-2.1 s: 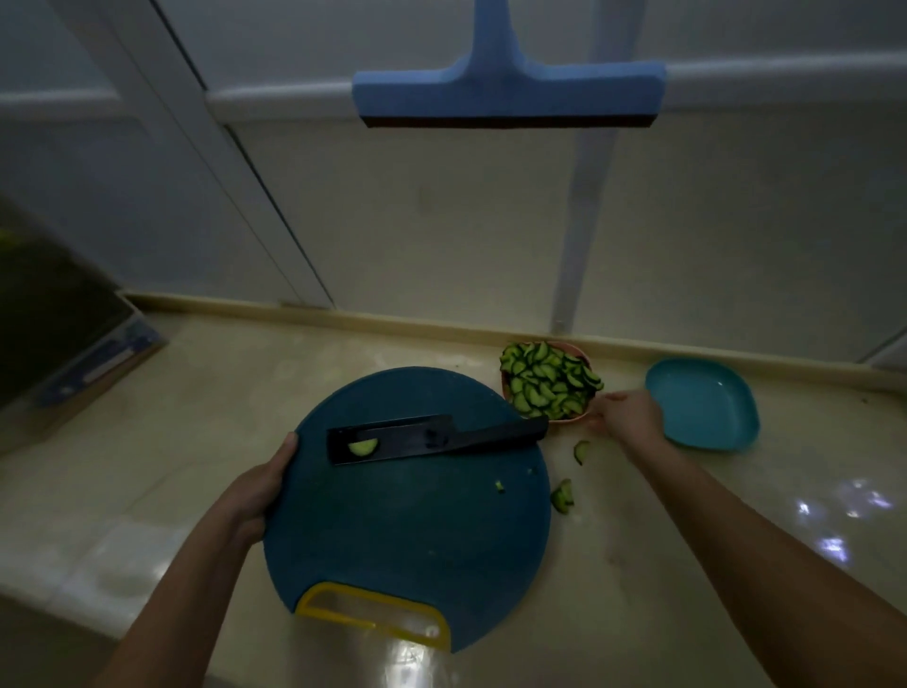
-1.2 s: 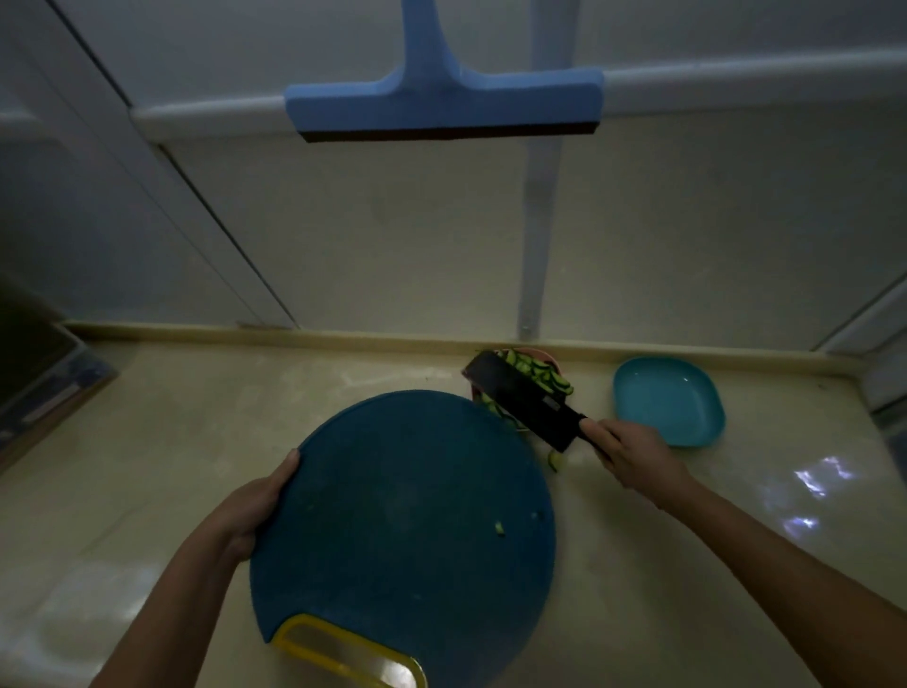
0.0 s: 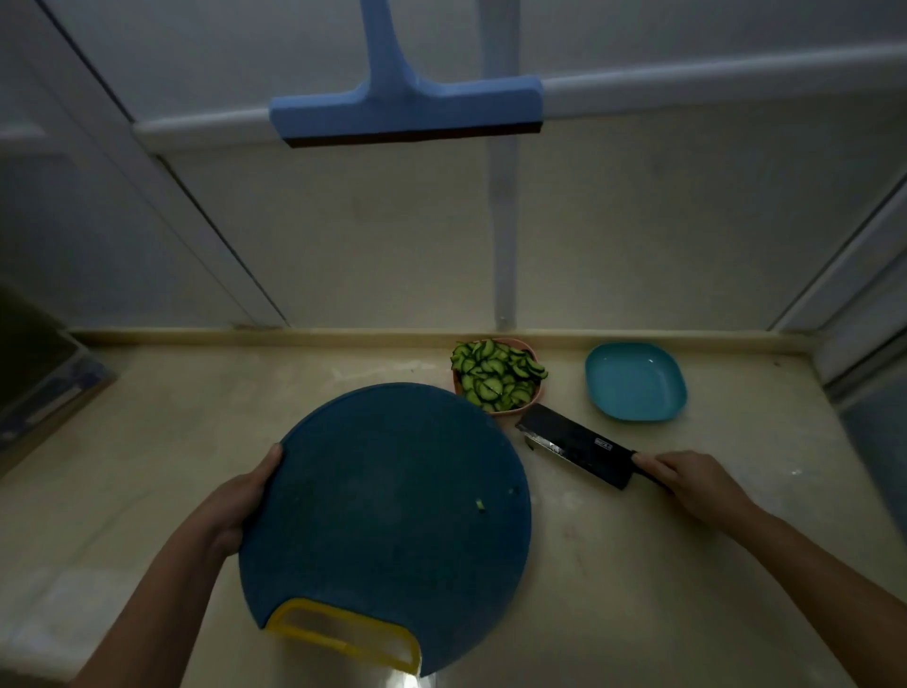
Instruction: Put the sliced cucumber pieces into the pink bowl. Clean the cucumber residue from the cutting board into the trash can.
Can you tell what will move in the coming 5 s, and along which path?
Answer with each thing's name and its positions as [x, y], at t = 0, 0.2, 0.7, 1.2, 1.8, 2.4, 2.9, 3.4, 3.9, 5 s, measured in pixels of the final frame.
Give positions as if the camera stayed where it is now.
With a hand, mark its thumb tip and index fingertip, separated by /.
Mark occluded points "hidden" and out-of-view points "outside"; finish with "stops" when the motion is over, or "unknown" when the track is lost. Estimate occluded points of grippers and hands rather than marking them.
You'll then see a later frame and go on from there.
round teal cutting board with yellow handle: [385, 522] [382, 519] [319, 596] outside outside outside outside outside outside [193, 516]
black kitchen cleaver: [592, 454] [605, 443] [481, 484] outside outside outside outside outside outside [466, 553]
left hand: [287, 446]/[303, 486] [267, 464]/[292, 500] [161, 570]/[205, 599] outside outside outside outside outside outside [38, 554]/[88, 563]
right hand: [636, 456]/[662, 494] [641, 473]/[665, 505] [500, 564]/[511, 583] outside outside outside outside outside outside [483, 643]/[510, 664]

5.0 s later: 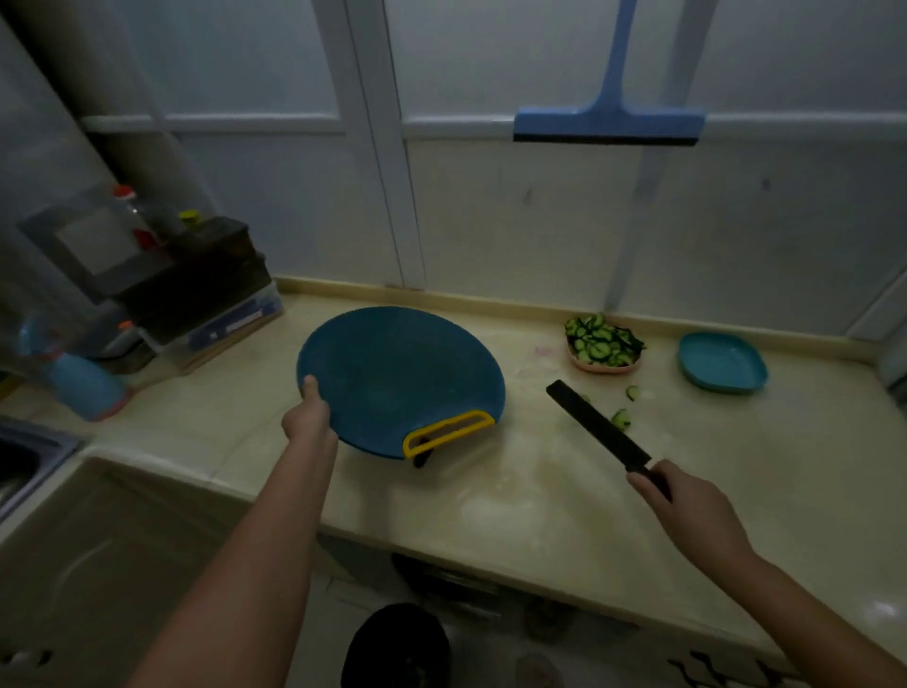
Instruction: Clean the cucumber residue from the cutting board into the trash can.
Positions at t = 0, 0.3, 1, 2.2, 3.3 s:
round teal cutting board with yellow handle: [401, 380] [463, 352] [488, 368] [404, 352] [366, 359]
black kitchen cleaver: [605, 431] [683, 419] [675, 423] [681, 428] [533, 451]
small clump of cucumber slices: [621, 418] [621, 418] [621, 418] [621, 418] [492, 435]
left hand: [316, 374]/[327, 398] [393, 330]/[392, 351] [412, 354]/[411, 356] [328, 372]/[323, 376] [290, 394]/[282, 397]
right hand: [631, 473]/[648, 493] [695, 464]/[700, 464] [689, 467]/[698, 460] [681, 491]/[686, 486] [565, 554]/[559, 509]

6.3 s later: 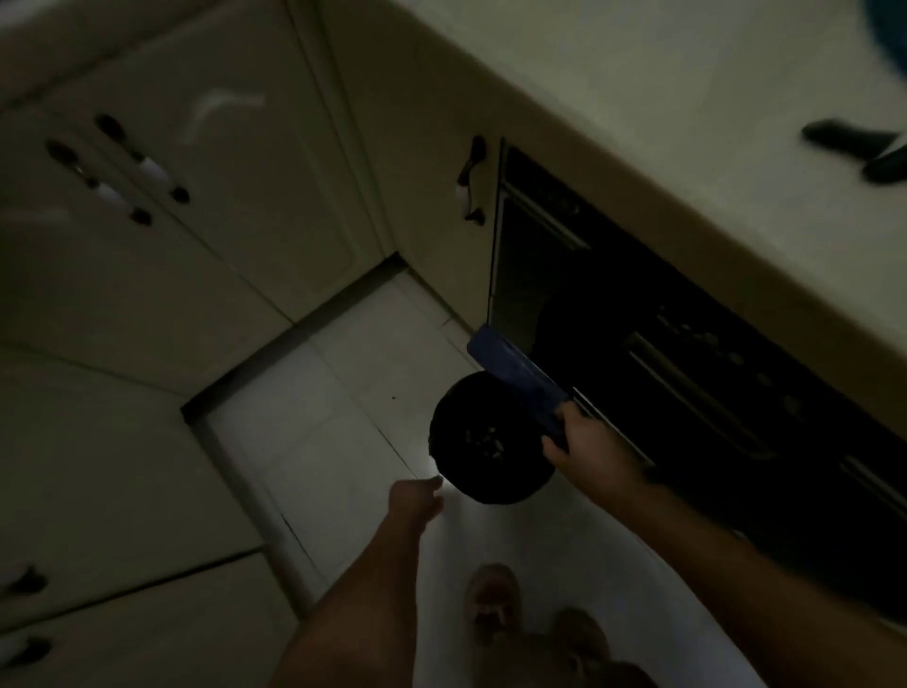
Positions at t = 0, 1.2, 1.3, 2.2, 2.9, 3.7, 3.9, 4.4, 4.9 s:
black kitchen cleaver: [527, 387] [814, 274] outside outside outside hidden hidden hidden hidden
trash can with black liner: [490, 438] [500, 397] [527, 376] [569, 386] [598, 399] [630, 416] [624, 429] [593, 439] [532, 434]
left hand: [443, 487]/[437, 493] [411, 491]/[417, 467] [422, 467]/[430, 447] [440, 460]/[443, 450] [459, 462]/[466, 453] [474, 482]/[486, 472] [461, 502]/[473, 494] [448, 524]/[458, 512] [396, 535]/[407, 524]
right hand: [543, 435]/[555, 414] outside/[901, 398] outside outside outside outside/[878, 443] outside/[852, 476] outside/[882, 528] outside/[862, 544]

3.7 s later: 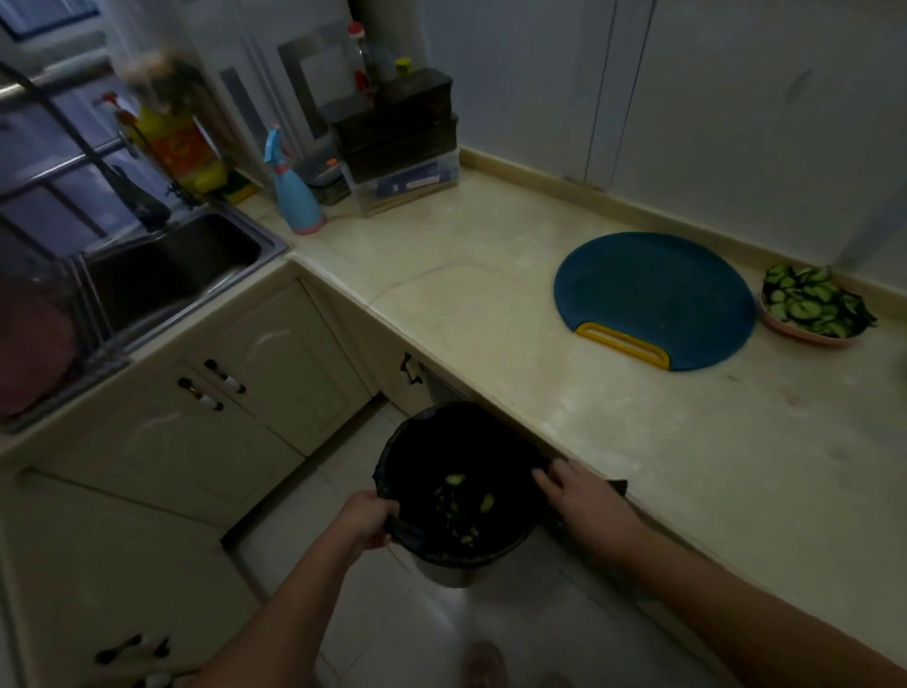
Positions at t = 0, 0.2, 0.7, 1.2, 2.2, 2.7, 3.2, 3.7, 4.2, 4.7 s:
black kitchen cleaver: hidden hidden hidden hidden [468, 494] [466, 495] [469, 500] [473, 482] [666, 377] [778, 329]
trash can with black liner: [459, 485] [457, 491] [452, 499] [427, 501] [458, 522] [463, 523] [463, 523] [463, 523] [463, 523] hidden
left hand: [395, 521]/[395, 513] [390, 529]/[391, 522] [389, 544]/[392, 537] [369, 554]/[373, 547] [438, 552]/[436, 550] [433, 534]/[412, 508] [436, 529]/[417, 489] [415, 462]/[412, 473] [565, 335]/[565, 312] [644, 317]/[603, 264]
right hand: [577, 532]/[551, 482] [582, 556]/[550, 498] [586, 581]/[555, 516] [592, 590]/[558, 526] [485, 527]/[482, 507] [477, 528]/[477, 512] [488, 533]/[486, 518] [493, 523]/[498, 498] [672, 436]/[687, 423] [795, 370]/[800, 366]

